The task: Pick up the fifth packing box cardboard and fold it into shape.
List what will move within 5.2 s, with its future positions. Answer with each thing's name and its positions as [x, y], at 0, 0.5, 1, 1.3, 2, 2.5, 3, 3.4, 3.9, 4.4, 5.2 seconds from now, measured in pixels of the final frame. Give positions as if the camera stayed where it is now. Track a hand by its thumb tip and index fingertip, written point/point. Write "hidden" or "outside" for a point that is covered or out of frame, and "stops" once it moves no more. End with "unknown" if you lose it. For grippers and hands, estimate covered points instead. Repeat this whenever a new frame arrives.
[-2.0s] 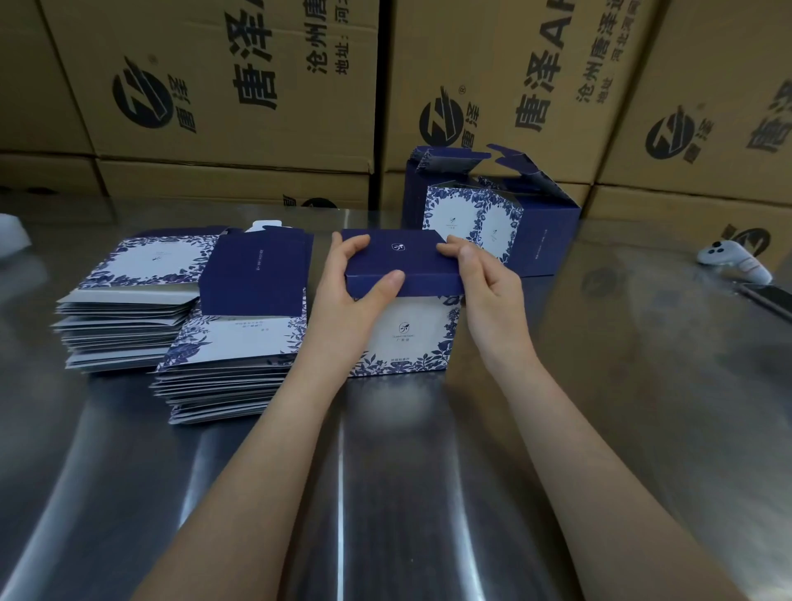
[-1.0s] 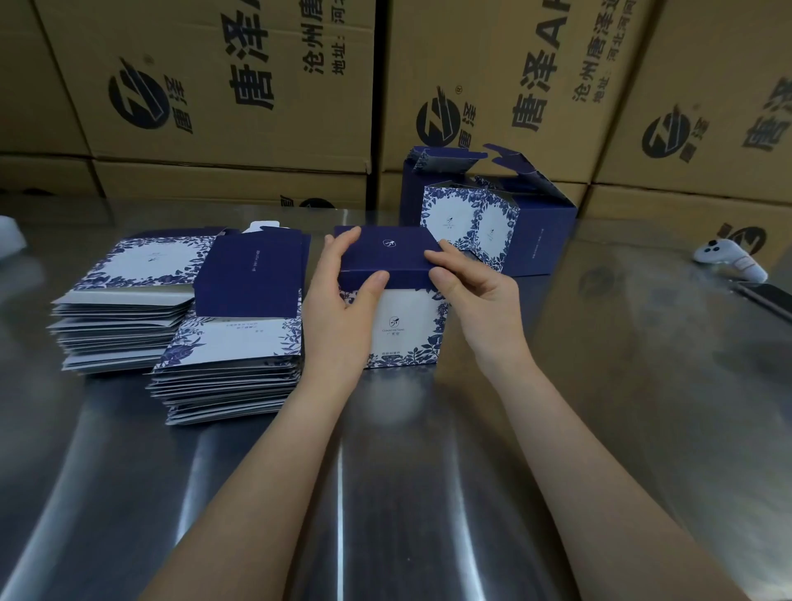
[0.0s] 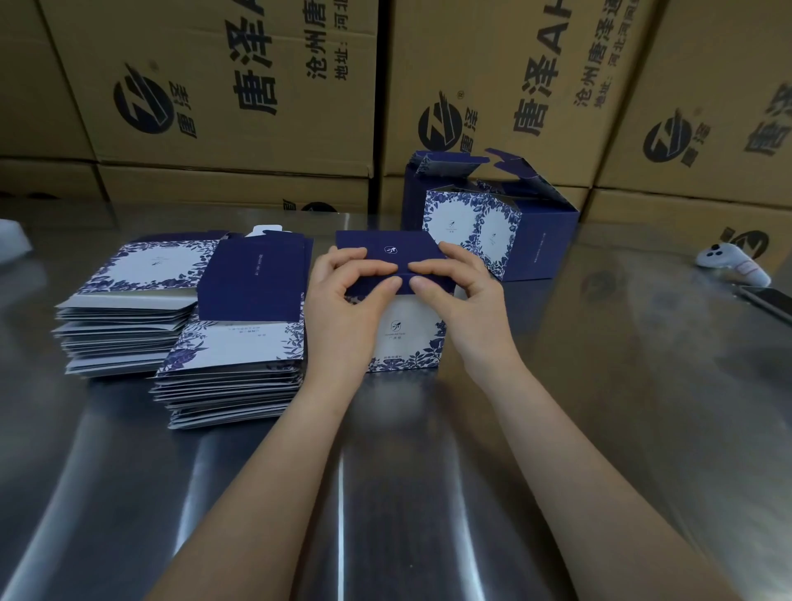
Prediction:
navy and white floral packing box: [392, 300] [392, 300] [393, 300] [393, 299] [394, 300] [395, 300] [394, 299] [394, 299] [392, 299] [389, 296] [474, 276]
left hand: [398, 277]/[397, 264] [388, 273]/[393, 262] [373, 273]/[377, 266] [363, 270]/[374, 259] [359, 269]/[371, 258] [357, 268]/[372, 261] [380, 276]/[385, 260] [389, 276]/[392, 266] [369, 275]/[371, 253] [365, 273]/[352, 239] [431, 335]/[444, 333]
right hand: [411, 282]/[411, 264] [419, 278]/[416, 259] [427, 277]/[423, 261] [431, 277]/[428, 260] [435, 275]/[431, 260] [436, 275]/[433, 259] [430, 276]/[431, 259] [415, 277]/[421, 261] [424, 274]/[422, 258] [424, 278]/[422, 261] [466, 262]/[478, 241]

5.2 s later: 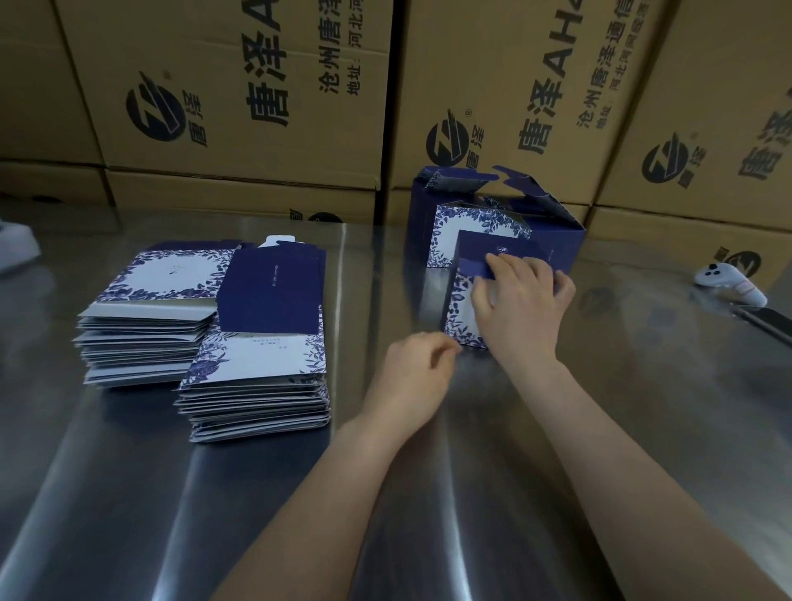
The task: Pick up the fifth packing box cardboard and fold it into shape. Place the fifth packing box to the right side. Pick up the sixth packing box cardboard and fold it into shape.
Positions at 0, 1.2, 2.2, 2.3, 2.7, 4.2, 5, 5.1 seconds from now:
navy and white floral packing box: [497, 294] [525, 255] [533, 250] stops
navy and white floral packing box: [235, 292] [235, 292] [235, 292] [235, 292] [235, 292] [295, 299] [333, 306] [341, 303]
left hand: [449, 350]/[462, 348] [504, 391]/[514, 395] [404, 299]/[411, 296] [381, 299]/[386, 287] [334, 279]/[335, 251] [381, 326]/[372, 317] [352, 282]/[370, 259] [334, 277]/[342, 250]
right hand: [484, 278]/[494, 257] [512, 262]/[527, 248] [428, 324]/[421, 299] [426, 329]/[416, 308] [430, 341]/[414, 330] [401, 332]/[390, 325] [434, 349]/[414, 326] [443, 345]/[423, 320]

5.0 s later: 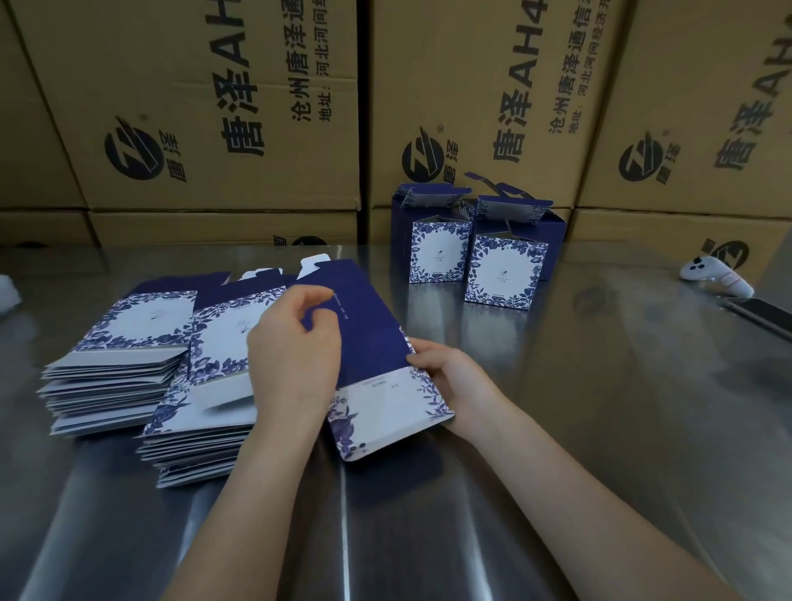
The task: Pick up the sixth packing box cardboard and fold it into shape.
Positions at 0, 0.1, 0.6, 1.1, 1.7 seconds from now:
navy and white floral packing box: [303, 335] [311, 331] [347, 284] [356, 248] [357, 268]
left hand: [315, 312]/[331, 287] [296, 308]/[304, 280] [276, 303]/[226, 283] [266, 290]/[246, 265] [306, 288]/[324, 290]
right hand: [410, 370]/[390, 347] [419, 365]/[398, 341] [460, 333]/[448, 306] [484, 305]/[474, 256] [467, 318]/[455, 270]

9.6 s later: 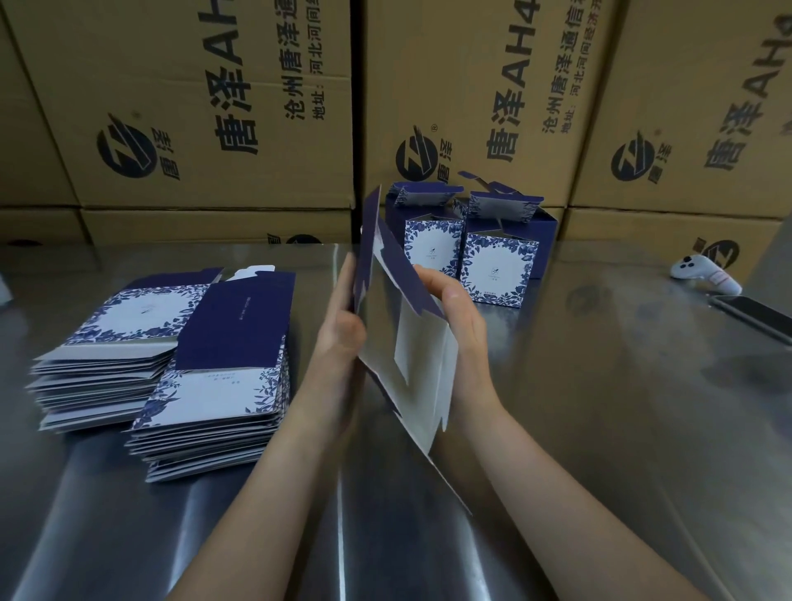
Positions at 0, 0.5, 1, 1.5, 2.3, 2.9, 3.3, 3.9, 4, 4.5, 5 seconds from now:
navy and white floral packing box: [400, 322] [386, 308] [352, 301] [361, 294] [378, 283] [380, 283] [390, 284] [398, 292] [400, 292] [414, 295] [418, 300]
left hand: [364, 298]/[374, 255] [347, 295]/[365, 285] [298, 276]/[332, 273] [307, 275]/[332, 275] [328, 305]/[342, 293] [320, 292]/[338, 277] [338, 280]/[351, 269] [361, 302]/[334, 253] [365, 302]/[336, 248] [395, 319]/[364, 250] [387, 319]/[388, 265]
right hand: [438, 294]/[409, 277] [444, 283]/[418, 271] [420, 294]/[407, 252] [411, 300]/[413, 238] [435, 292]/[453, 223] [412, 297]/[463, 220] [422, 292]/[476, 230] [427, 302]/[448, 254] [434, 299]/[441, 255] [451, 284]/[461, 230] [484, 276]/[459, 235]

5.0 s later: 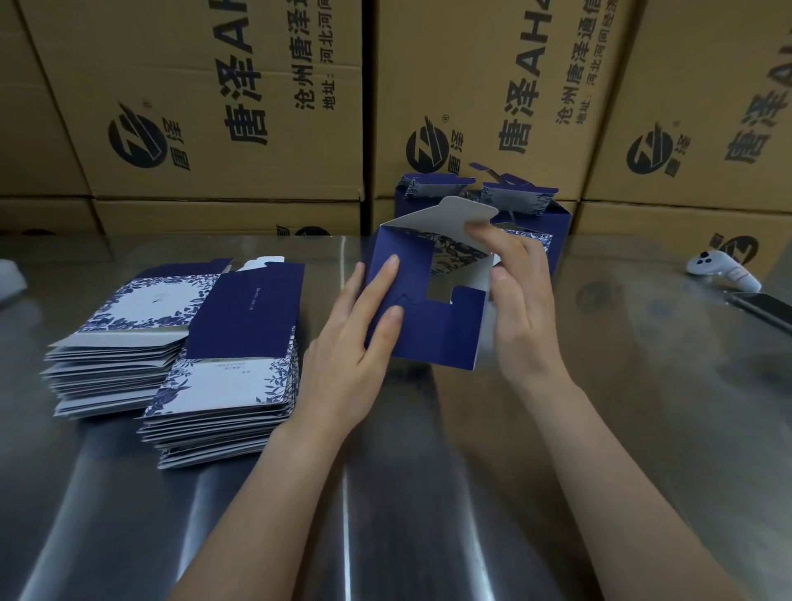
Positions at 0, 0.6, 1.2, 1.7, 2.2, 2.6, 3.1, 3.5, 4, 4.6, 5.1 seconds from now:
navy and white floral packing box: [431, 291] [425, 293] [421, 290] [416, 290] [412, 295] [413, 297] [410, 296] [407, 297] [410, 304] [411, 310] [411, 313]
left hand: [399, 310]/[400, 256] [384, 306]/[393, 252] [379, 300]/[342, 247] [372, 299]/[359, 265] [368, 301]/[356, 266] [369, 300]/[358, 265] [365, 300]/[351, 261] [383, 301]/[349, 262] [389, 306]/[350, 266] [387, 307]/[351, 268] [384, 309]/[346, 272]
right hand: [499, 267]/[474, 225] [491, 261]/[476, 221] [465, 278]/[473, 237] [453, 278]/[457, 248] [451, 282]/[449, 255] [455, 281]/[470, 220] [444, 282]/[438, 252] [413, 309]/[445, 249] [411, 312]/[452, 249] [415, 312]/[459, 262] [413, 313]/[459, 267]

